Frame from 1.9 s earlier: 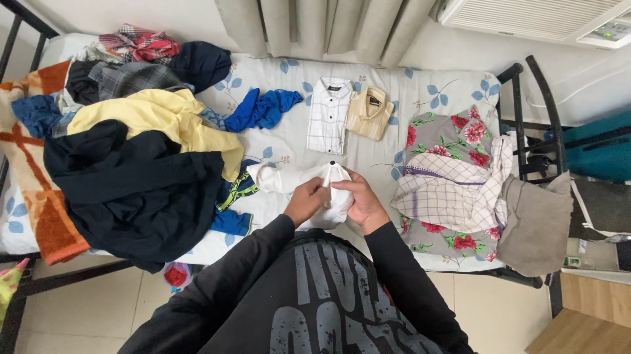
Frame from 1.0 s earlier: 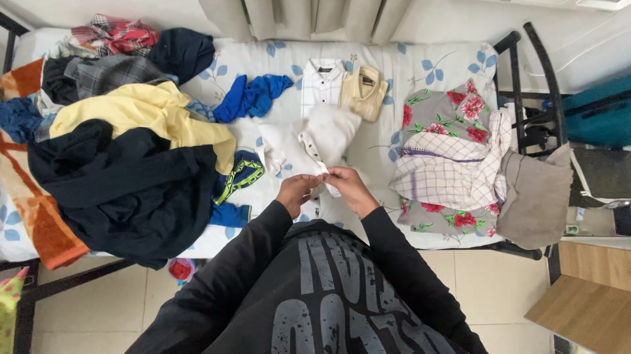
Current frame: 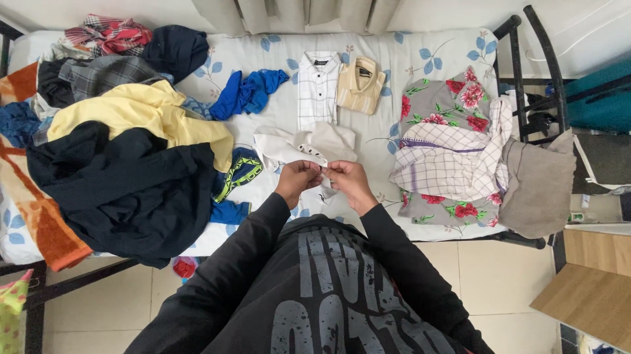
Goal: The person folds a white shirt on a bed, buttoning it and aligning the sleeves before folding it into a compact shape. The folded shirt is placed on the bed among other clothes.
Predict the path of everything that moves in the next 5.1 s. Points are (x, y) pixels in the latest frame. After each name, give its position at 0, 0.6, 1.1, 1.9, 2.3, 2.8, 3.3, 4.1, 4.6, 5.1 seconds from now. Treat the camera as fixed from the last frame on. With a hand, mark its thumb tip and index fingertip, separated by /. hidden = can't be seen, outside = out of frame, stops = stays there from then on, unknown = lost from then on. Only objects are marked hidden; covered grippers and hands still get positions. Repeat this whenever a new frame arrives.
plain white button-up shirt: (310, 155) (309, 153) (311, 151) (307, 147) (316, 169) (320, 174) (318, 171) (314, 165) stops
left hand: (318, 169)/(319, 168) (326, 167)/(322, 172) (311, 164)/(315, 166) (313, 155)/(316, 155) (323, 168)/(321, 165) (334, 180)/(331, 170) (324, 177)/(322, 172) (332, 178)/(332, 174) (330, 178)/(329, 174) (325, 171)/(326, 170)
right hand: (322, 170)/(324, 167) (319, 173)/(323, 168) (316, 167)/(313, 166) (311, 170)/(316, 164) (340, 151)/(334, 151) (346, 164)/(342, 152) (343, 167)/(349, 167) (336, 176)/(338, 177) (335, 180)/(335, 175) (328, 180)/(329, 174)

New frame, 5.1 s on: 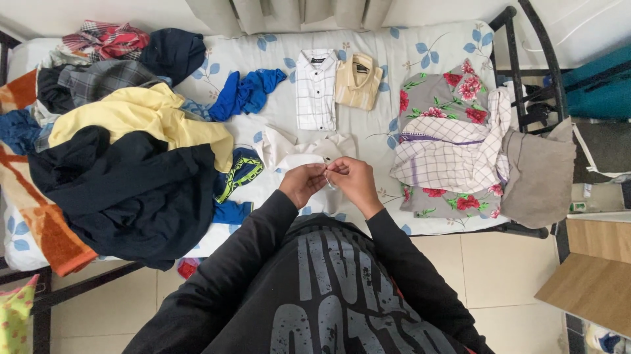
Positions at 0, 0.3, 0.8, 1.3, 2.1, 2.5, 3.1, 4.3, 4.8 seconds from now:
plain white button-up shirt: (312, 159) (309, 160) (313, 164) (326, 163) (315, 162) (317, 169) (309, 161) (303, 161) (297, 161)
left hand: (324, 166)/(326, 166) (317, 170)/(319, 163) (313, 149)/(308, 144) (331, 163)/(328, 148) (331, 170)/(330, 164) (327, 164)/(324, 164) (321, 164)/(323, 167) (320, 168)/(318, 169) (322, 160)/(322, 170)
right hand: (328, 175)/(328, 169) (320, 166)/(321, 164) (319, 169)/(320, 162) (356, 143)/(350, 139) (335, 163)/(334, 155) (344, 160)/(352, 161) (330, 168)/(333, 167) (330, 169)/(327, 165) (319, 169)/(320, 166)

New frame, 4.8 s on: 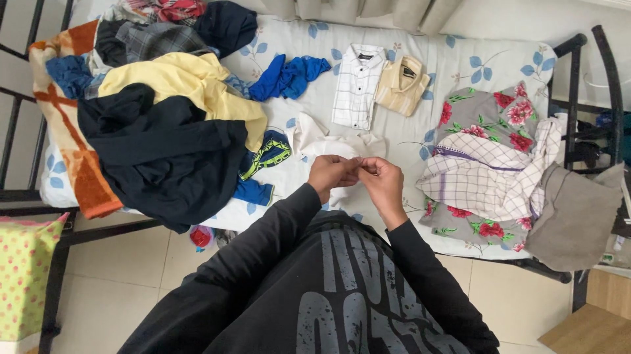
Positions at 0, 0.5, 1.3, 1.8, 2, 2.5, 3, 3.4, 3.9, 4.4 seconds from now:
plain white button-up shirt: (333, 154) (334, 155) (341, 154) (342, 153) (342, 150) (346, 149) (345, 154) (344, 155) (340, 150) (345, 157)
left hand: (359, 158)/(356, 168) (350, 162)/(351, 168) (352, 166)/(353, 164) (354, 166)/(354, 164) (356, 166)/(355, 168) (360, 159)/(359, 165) (362, 162)/(361, 166) (365, 159)/(359, 169) (359, 150)/(354, 164) (362, 215)/(363, 210)

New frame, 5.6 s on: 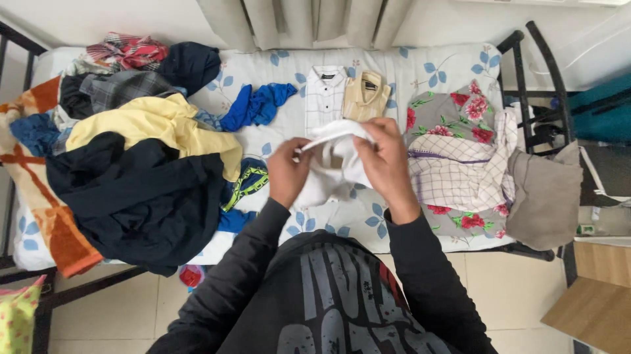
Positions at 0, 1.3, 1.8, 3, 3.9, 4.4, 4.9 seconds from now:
plain white button-up shirt: (333, 162) (329, 39) (318, 142) (314, 162) (312, 169) (310, 167) (315, 159)
left hand: (311, 151)/(312, 146) (238, 16)/outside (257, 214)/(263, 209) (181, 197)/(183, 194) (287, 220)/(263, 213) (270, 227)/(269, 221) (278, 138)/(262, 140)
right hand: (357, 138)/(353, 128) (461, 24)/(450, 6) (374, 198)/(365, 182) (326, 216)/(321, 203) (341, 207)/(352, 216) (298, 214)/(306, 211) (280, 217)/(288, 220)

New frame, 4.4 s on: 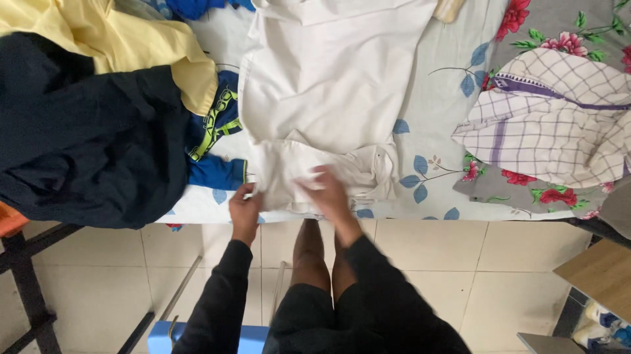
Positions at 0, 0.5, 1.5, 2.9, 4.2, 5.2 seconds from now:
plain white button-up shirt: (325, 103) (334, 90) (332, 76) (344, 90) (314, 163) (316, 164)
left hand: (261, 195)/(258, 185) (269, 44)/(242, 45) outside (363, 9)/(363, 10) (298, 181)/(273, 174) (302, 184)/(308, 186)
right hand: (304, 185)/(315, 178) (274, 193)/(287, 193) (274, 186)/(281, 182) (308, 183)/(324, 148) (319, 185)/(329, 176) (316, 139)/(324, 95)

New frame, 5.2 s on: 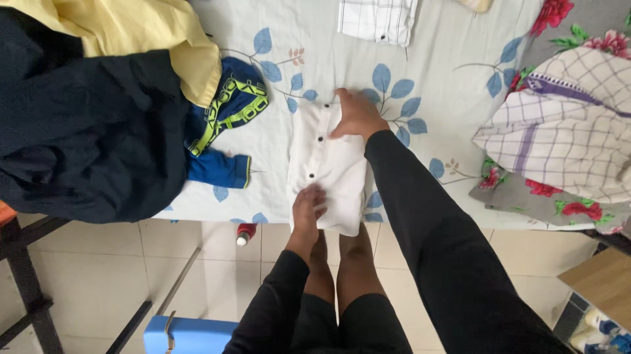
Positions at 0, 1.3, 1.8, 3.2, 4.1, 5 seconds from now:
plain white button-up shirt: (328, 165) (351, 143) (355, 118) (478, 23) stops
folded white checked shirt: (377, 20) (377, 20) (377, 20) (377, 20) outside outside
left hand: (313, 186)/(318, 188) (348, 111)/(334, 113) (324, 120)/(320, 122) (389, 14)/(369, 36) outside/(338, 3) outside
right hand: (330, 137)/(340, 88) (369, 120)/(372, 122) (391, 126)/(380, 136) (485, 0)/outside outside (463, 14)/outside

